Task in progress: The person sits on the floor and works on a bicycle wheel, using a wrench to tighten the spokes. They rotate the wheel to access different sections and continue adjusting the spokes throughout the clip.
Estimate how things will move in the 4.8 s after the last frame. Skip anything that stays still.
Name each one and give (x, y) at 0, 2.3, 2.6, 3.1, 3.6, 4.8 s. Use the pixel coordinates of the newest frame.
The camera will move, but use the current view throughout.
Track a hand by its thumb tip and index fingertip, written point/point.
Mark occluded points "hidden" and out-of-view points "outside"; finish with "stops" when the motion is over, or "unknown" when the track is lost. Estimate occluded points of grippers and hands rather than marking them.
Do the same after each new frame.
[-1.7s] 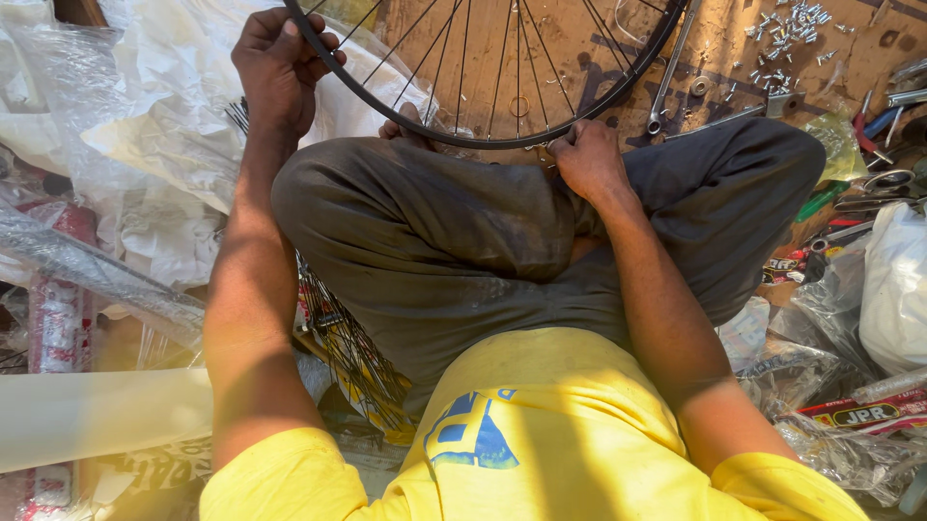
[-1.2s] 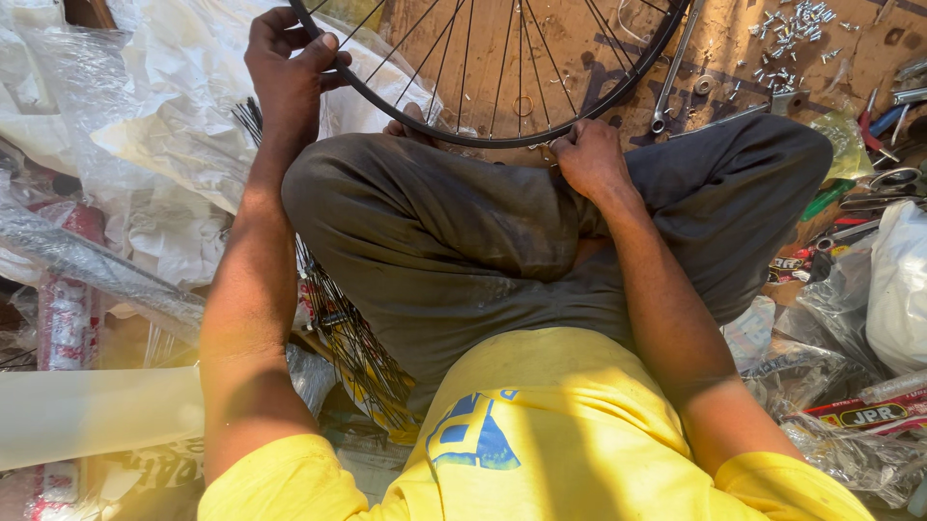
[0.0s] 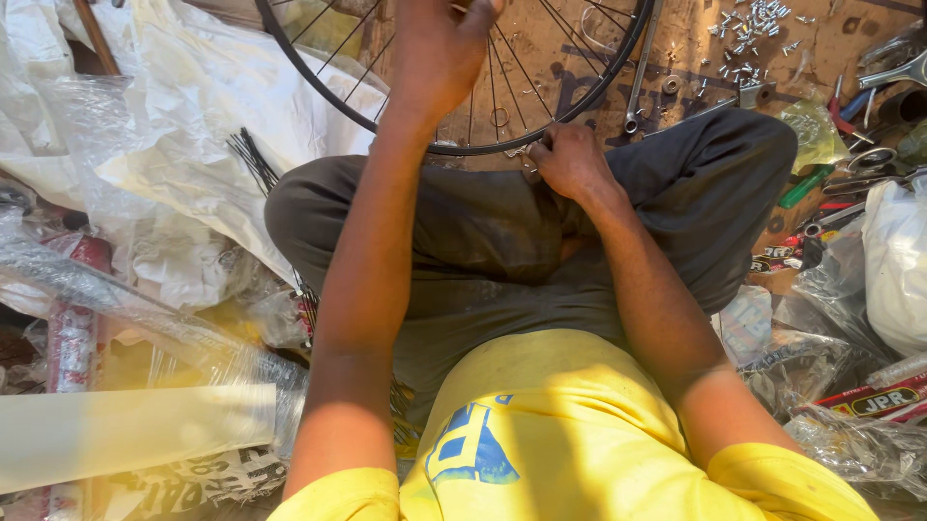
black spoked bicycle wheel: (455, 36) (447, 3) (444, 1) (433, 6) (431, 18) (437, 38)
left hand: outside (518, 16)/(501, 20) (516, 3)/(506, 13) (536, 82)/(516, 66) (534, 88)/(520, 82) (548, 60)/(538, 61)
right hand: (534, 147)/(549, 147) outside (548, 31)/(570, 18) (606, 87)/(599, 74) (610, 74)/(603, 81) (550, 117)/(557, 119)

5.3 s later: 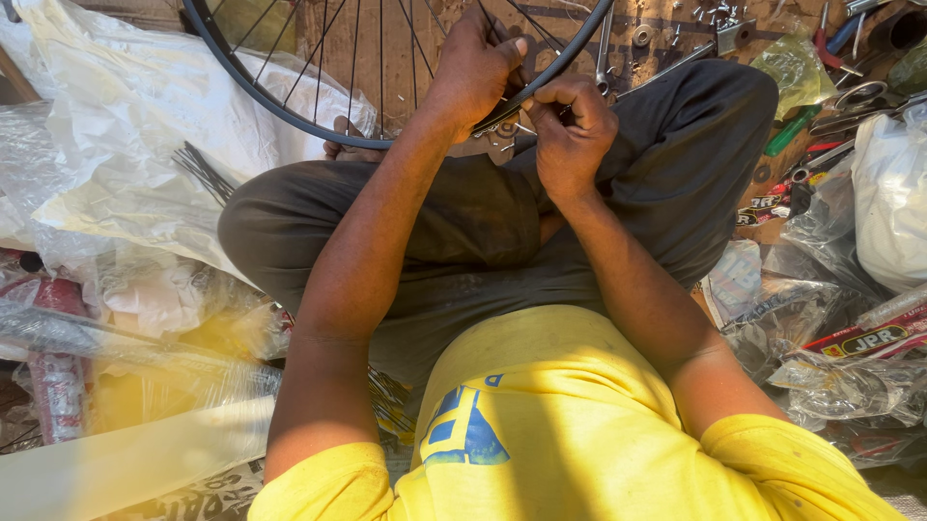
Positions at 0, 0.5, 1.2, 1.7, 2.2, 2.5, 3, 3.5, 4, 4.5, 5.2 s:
black spoked bicycle wheel: (397, 32) (403, 29) (409, 3) outside (404, 7) (398, 16) outside (403, 7) (414, 20) (389, 22) (395, 3)
left hand: (520, 37)/(509, 44) (520, 38)/(505, 47) (545, 63)/(523, 80) (546, 63)/(529, 73) (516, 20)/(521, 39) (541, 64)/(521, 76) (511, 102)/(493, 97) (549, 59)/(546, 52) (560, 60)/(552, 66) (521, 43)/(519, 64) (533, 57)/(531, 74)
right hand: (526, 93)/(539, 98) (535, 92)/(550, 83) (537, 100)/(551, 87) (541, 96)/(555, 83) (544, 94)/(556, 83) (635, 58)/(639, 40) (635, 33)/(630, 28) (604, 49)/(598, 46) (601, 86)/(598, 74) (543, 89)/(556, 89) (531, 97)/(541, 98)

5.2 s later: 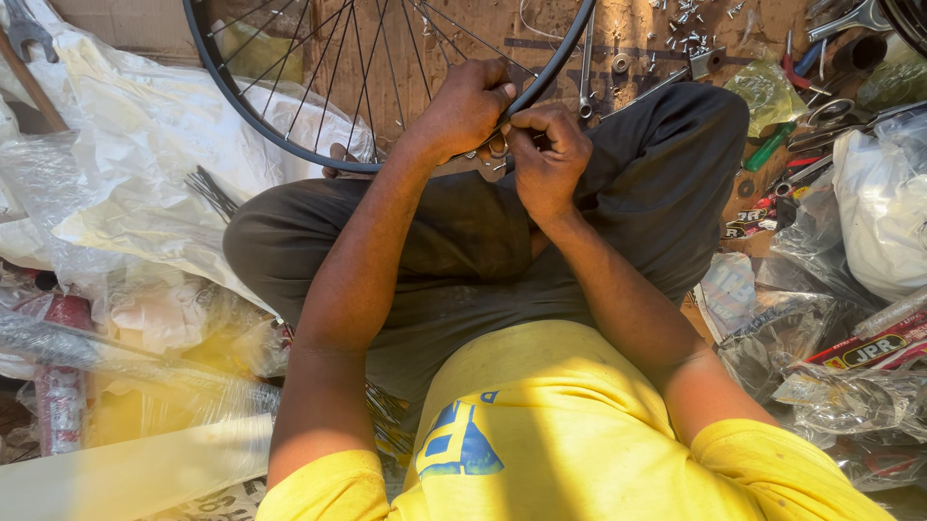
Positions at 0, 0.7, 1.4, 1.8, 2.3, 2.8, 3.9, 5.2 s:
black spoked bicycle wheel: (388, 41) (388, 45) (394, 42) (394, 42) (393, 41) (404, 39) (409, 41) (394, 59)
left hand: (512, 85)/(512, 100) (513, 86)/(514, 101) (515, 90)/(513, 106) (516, 87)/(515, 103) (513, 78)/(521, 92) (523, 87)/(528, 96) (523, 92)/(520, 94) (483, 145)/(480, 144)
right hand: (511, 120)/(519, 120) (515, 114)/(526, 120) (516, 120)/(527, 126) (516, 114)/(530, 120) (524, 113)/(528, 108) (523, 114)/(530, 107) (523, 115)/(528, 110) (564, 88)/(573, 81)

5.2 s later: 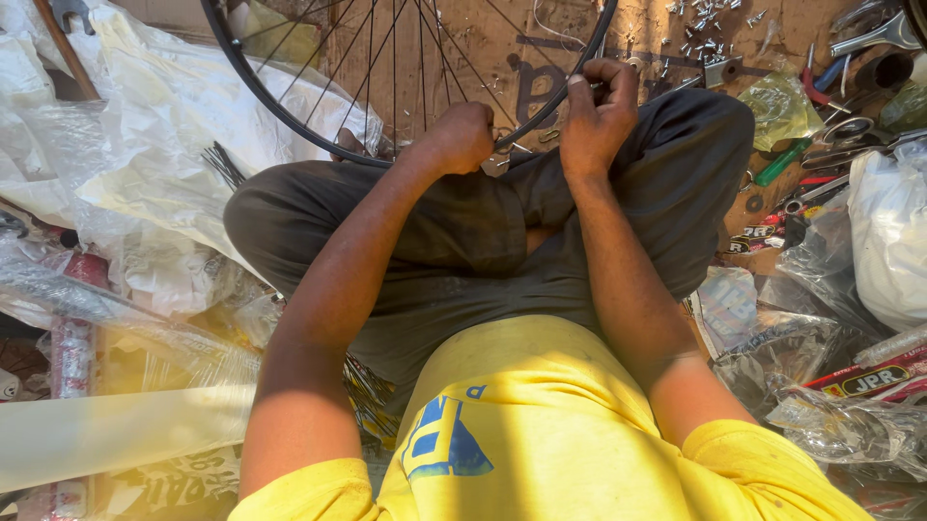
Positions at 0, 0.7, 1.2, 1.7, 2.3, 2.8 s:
black spoked bicycle wheel: (406, 36) (412, 27) (414, 27) (416, 26) (419, 29) (414, 15)
left hand: (489, 133)/(486, 132) outside/(457, 2) (459, 1)/(460, 17) (458, 8)/(459, 19) (461, 10)/(465, 19) (467, 11)/(468, 16)
right hand: (574, 80)/(583, 73) (535, 17)/(543, 0) unknown

